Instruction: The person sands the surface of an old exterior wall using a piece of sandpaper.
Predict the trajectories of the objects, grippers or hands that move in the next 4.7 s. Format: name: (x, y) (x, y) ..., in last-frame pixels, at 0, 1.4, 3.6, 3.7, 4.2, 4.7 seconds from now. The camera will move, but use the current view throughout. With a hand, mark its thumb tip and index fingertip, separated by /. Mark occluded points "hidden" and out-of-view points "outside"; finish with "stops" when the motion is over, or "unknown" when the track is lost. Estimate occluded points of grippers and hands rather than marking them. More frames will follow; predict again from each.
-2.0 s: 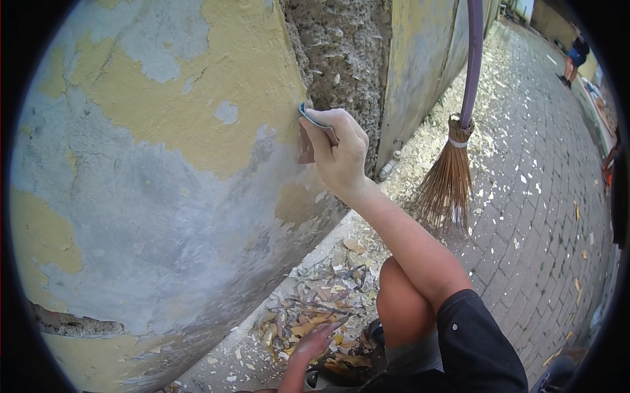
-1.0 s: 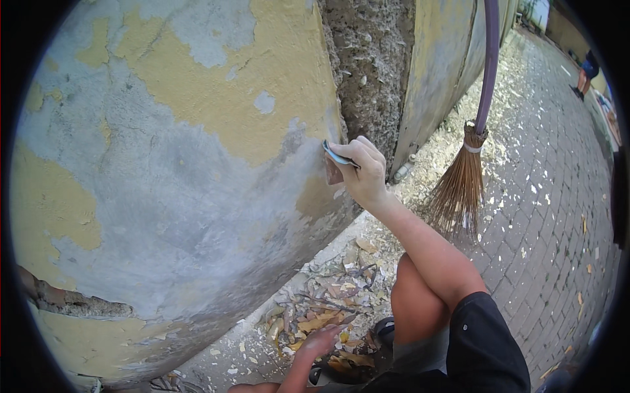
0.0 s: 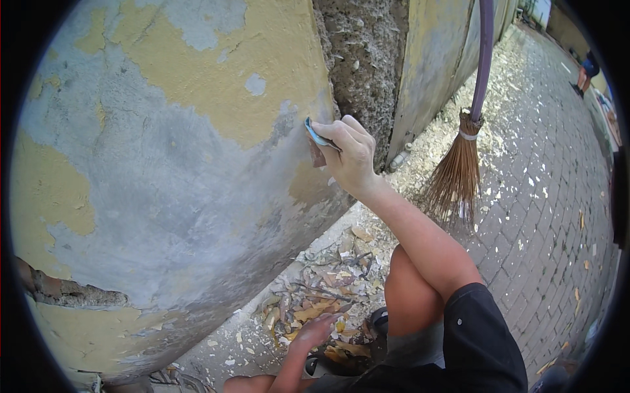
folded brown sandpaper with blue backing: (317, 140) (308, 145) (312, 146) (318, 142) (331, 117) (292, 150)
left hand: (333, 331)/(338, 316) (330, 335)/(338, 321) (335, 337)/(342, 320) (337, 337)/(345, 321) (339, 338)/(348, 320) (345, 338)/(351, 320)
right hand: (317, 132)/(319, 126) (301, 131)/(308, 128) (315, 131)/(321, 127) (312, 130)/(317, 125) (324, 106)/(331, 104) (287, 134)/(292, 132)

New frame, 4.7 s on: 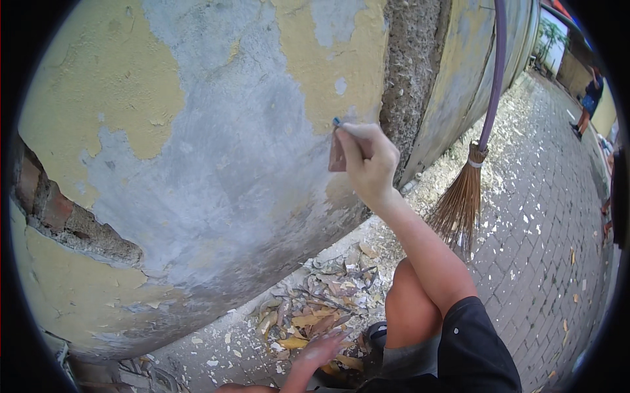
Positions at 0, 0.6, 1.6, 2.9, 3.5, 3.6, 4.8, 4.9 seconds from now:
folded brown sandpaper with blue backing: (342, 145) (347, 126) (362, 124) (320, 130) (306, 32) (320, 75) (314, 25) (328, 106)
left hand: (339, 347)/(347, 330) (336, 350)/(343, 333) (333, 350)/(341, 332) (329, 344)/(333, 328) (332, 336)/(343, 319) (334, 334)/(340, 316) (331, 329)/(338, 312) (332, 330)/(339, 313)
right hand: (340, 131)/(345, 130) (345, 109)/(350, 108) (358, 103)/(364, 109) (314, 113)/(321, 117) (305, 16)/(315, 21) (317, 58)/(328, 61) (308, 19)/(317, 19) (323, 92)/(333, 92)

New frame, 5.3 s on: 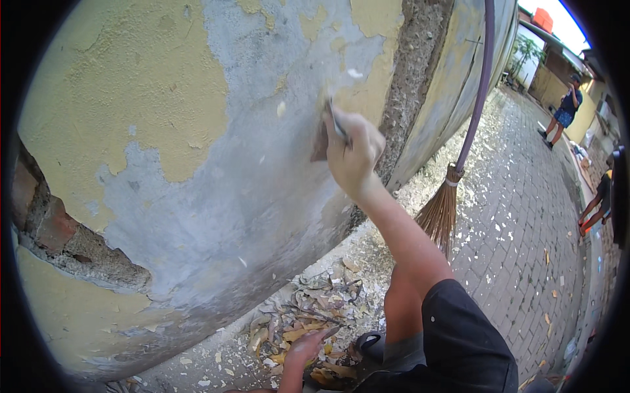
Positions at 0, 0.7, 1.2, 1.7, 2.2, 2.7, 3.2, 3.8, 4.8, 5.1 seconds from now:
folded brown sandpaper with blue backing: (327, 130) (322, 97) (313, 106) (335, 163) (346, 173) (357, 164) (355, 165) (356, 162) (359, 164) (348, 181)
right hand: (322, 116)/(333, 113) (316, 83)/(326, 82) (310, 96)/(320, 96) (335, 141)/(343, 142) (338, 164)/(344, 161) (355, 150)/(361, 153) (353, 153)/(359, 150) (355, 150)/(359, 147) (366, 136)/(349, 142) (345, 170)/(330, 151)

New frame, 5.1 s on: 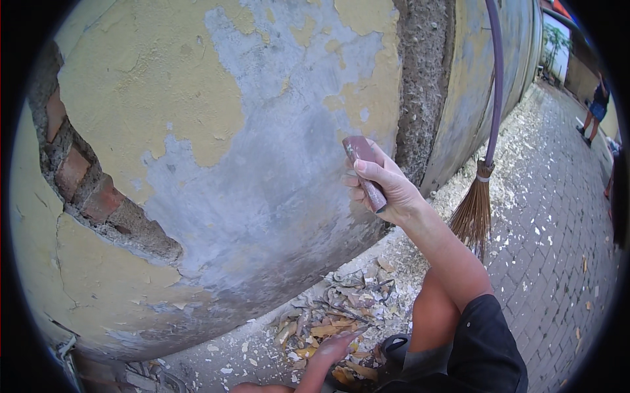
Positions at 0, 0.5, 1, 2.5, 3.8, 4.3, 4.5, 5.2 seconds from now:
folded brown sandpaper with blue backing: (365, 172) (397, 142) (381, 135) (391, 90) (390, 146) (385, 70) (387, 55) (394, 108)
left hand: (352, 349)/(360, 330) (356, 350)/(363, 331) (354, 351)/(362, 334) (322, 339)/(321, 321) (238, 349)/(228, 318) (231, 352)/(218, 324) (228, 345)/(217, 317) (228, 338)/(215, 311)
right hand: (358, 160)/(350, 145) (380, 139)/(388, 130) (374, 124)/(382, 126) (383, 75)/(393, 82) (383, 149)/(391, 141) (382, 70)/(388, 58) (384, 55)/(391, 40) (386, 98)/(391, 91)

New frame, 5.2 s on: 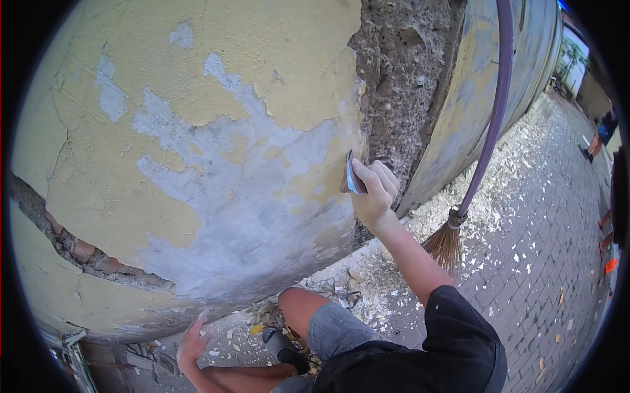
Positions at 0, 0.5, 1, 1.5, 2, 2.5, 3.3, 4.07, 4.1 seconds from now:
folded brown sandpaper with blue backing: (351, 174) (354, 173) (364, 119) (369, 92) (347, 132) (328, 150) (220, 140) (283, 145) (292, 139)
left hand: (214, 335)/(204, 311) (214, 339)/(203, 313) (210, 339)/(201, 316) (210, 346)/(200, 322) (212, 340)/(202, 315) (214, 340)/(203, 317) (218, 336)/(208, 312) (294, 334)/(300, 328) (300, 336)/(307, 330)
right hand: (346, 160)/(351, 157) (353, 164)/(357, 159) (362, 106)/(367, 102) (364, 79)/(373, 78) (346, 120)/(352, 117) (335, 139)/(334, 137) (232, 130)/(241, 134) (269, 140)/(272, 144) (293, 117)/(298, 120)

